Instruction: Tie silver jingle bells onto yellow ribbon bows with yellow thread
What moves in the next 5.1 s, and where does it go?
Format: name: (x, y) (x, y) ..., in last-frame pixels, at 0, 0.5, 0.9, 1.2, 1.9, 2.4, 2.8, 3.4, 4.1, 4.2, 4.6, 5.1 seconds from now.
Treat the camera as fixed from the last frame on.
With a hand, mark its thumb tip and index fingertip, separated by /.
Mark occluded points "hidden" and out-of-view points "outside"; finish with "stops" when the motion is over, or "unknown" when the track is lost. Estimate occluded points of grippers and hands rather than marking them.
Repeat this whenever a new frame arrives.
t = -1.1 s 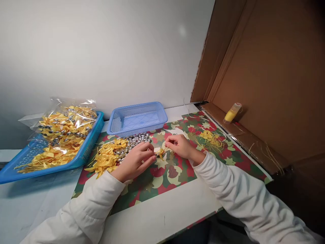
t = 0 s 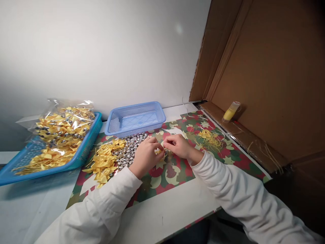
yellow ribbon bow with silver bell: (166, 152) (160, 152) (161, 154) (160, 153) (159, 153) (157, 154) (155, 157) (154, 156) (158, 157) stops
left hand: (164, 150)/(161, 153) (153, 154)/(157, 158) (164, 145)/(164, 146) (164, 142)/(162, 147) (160, 145)/(161, 149) (157, 141)/(157, 145) (155, 139)/(155, 142) (159, 143)/(159, 144) (159, 151)/(156, 152) (160, 153)/(158, 153) (160, 153)/(159, 156) (160, 154)/(160, 156)
right hand: (164, 144)/(167, 150) (168, 138)/(170, 144) (164, 140)/(164, 145) (170, 136)/(168, 137) (162, 149)/(163, 153) (159, 152)/(161, 155) (162, 154)/(164, 158) (159, 149)/(159, 151) (160, 147)/(160, 150) (159, 147)/(159, 151) (160, 145)/(161, 149) (165, 138)/(165, 143)

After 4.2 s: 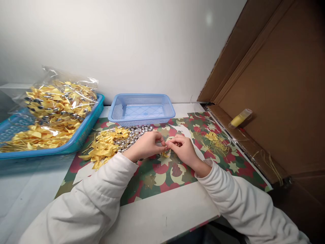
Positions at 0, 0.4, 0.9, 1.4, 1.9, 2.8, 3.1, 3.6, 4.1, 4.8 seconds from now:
yellow thread with needle: (167, 143) (167, 142) (172, 136) (172, 135) (166, 143) (166, 144) hidden hidden hidden hidden
left hand: (167, 148)/(163, 149) (167, 149)/(164, 152) (166, 150)/(165, 152) (169, 148)/(166, 151) (166, 149)/(163, 153) (166, 149)/(158, 153) (165, 149)/(159, 155) (166, 149)/(161, 152) (166, 148)/(159, 155) (165, 149)/(162, 154)
right hand: (167, 143)/(166, 146) (168, 140)/(168, 145) (175, 134)/(174, 139) (174, 134)/(177, 133) (167, 146)/(164, 144) (168, 144)/(168, 146) stops

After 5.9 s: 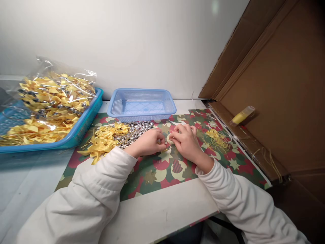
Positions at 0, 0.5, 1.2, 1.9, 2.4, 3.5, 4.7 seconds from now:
yellow ribbon bow with silver bell: (167, 147) (167, 146) (162, 146) (162, 147) (93, 90) hidden (168, 146)
pink thread snips: hidden hidden (194, 134) (231, 113) (210, 119) (212, 119) (183, 149)
left hand: (165, 146)/(161, 149) (164, 147)/(163, 150) (160, 149)/(166, 148) (158, 149)/(162, 148) (106, 103)/(97, 94) unknown
right hand: (172, 137)/(170, 140) (176, 134)/(176, 131) (193, 137)/(196, 134) (226, 113)/(227, 117) (208, 117)/(206, 123) (207, 118)/(209, 122) (181, 148)/(184, 156)

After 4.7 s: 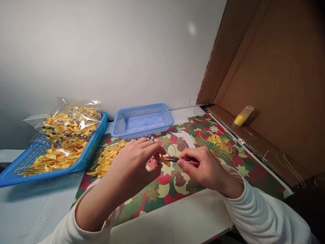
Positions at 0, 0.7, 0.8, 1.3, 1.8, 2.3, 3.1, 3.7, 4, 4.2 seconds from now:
yellow ribbon bow with silver bell: (164, 161) (166, 160) (166, 161) (166, 167) (164, 169) (165, 157) (166, 170) (161, 174) stops
pink thread snips: (182, 161) (182, 143) (185, 140) (178, 154) (180, 153) stops
left hand: (156, 162)/(163, 160) (158, 158)/(159, 157) (158, 159)/(158, 158) (157, 167)/(161, 167) (157, 166)/(163, 167) (159, 157)/(168, 149) (164, 177)/(162, 172) (157, 180)/(156, 192) stops
right hand: (177, 162)/(182, 169) (180, 144)/(188, 150) (179, 142)/(187, 150) (173, 158)/(169, 147) (178, 164)/(180, 166) (189, 159)/(192, 164) (174, 169)/(175, 176) (168, 178)/(169, 185) stops

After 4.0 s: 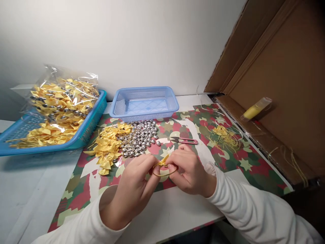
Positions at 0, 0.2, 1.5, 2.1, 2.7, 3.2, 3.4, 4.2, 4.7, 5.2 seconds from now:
yellow ribbon bow with silver bell: (163, 161) (163, 162) (158, 158) (148, 149) (142, 149) (152, 153) (153, 149) (157, 136) (160, 143) (158, 142)
yellow thread with needle: hidden hidden hidden (161, 162) (231, 132) (208, 118) (197, 111) (173, 121) (167, 111) (158, 113)
left hand: (156, 165)/(153, 178) (158, 167)/(155, 179) (152, 163)/(150, 176) (140, 150)/(135, 166) (140, 144)/(135, 157) (149, 157)/(152, 135) (181, 166)/(185, 136) (156, 102)/(161, 104) (165, 116)/(166, 129) (158, 112)/(156, 122)
right hand: (171, 166)/(171, 173) (170, 166)/(170, 173) (163, 169)/(168, 172) (175, 175)/(183, 184) (310, 123)/(285, 146) (210, 121)/(216, 129) (196, 111)/(200, 119) (177, 127)/(180, 131) (168, 107)/(167, 111) (158, 117)/(153, 110)

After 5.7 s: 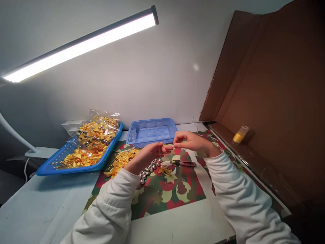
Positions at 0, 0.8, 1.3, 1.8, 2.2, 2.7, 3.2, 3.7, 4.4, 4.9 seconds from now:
yellow thread with needle: (171, 144) (185, 143) (192, 140) (196, 140) (194, 134) (198, 130) (200, 129) (203, 135) (185, 143) (168, 160)
left hand: (164, 143)/(164, 152) (163, 145)/(164, 149) (169, 157)/(165, 159) (169, 167)/(168, 167) (170, 167)/(169, 161) (169, 156)/(168, 155) (166, 159)/(164, 159) (165, 164)/(165, 162) (167, 166)/(167, 164) (167, 163)/(167, 162)
right hand: (172, 146)/(175, 148) (188, 138)/(191, 142) (192, 129)/(199, 132) (196, 126)/(203, 129) (198, 124)/(203, 128) (198, 124)/(205, 128) (201, 124)/(206, 127) (209, 129)/(213, 132) (184, 135)/(188, 138) (172, 162)/(171, 161)

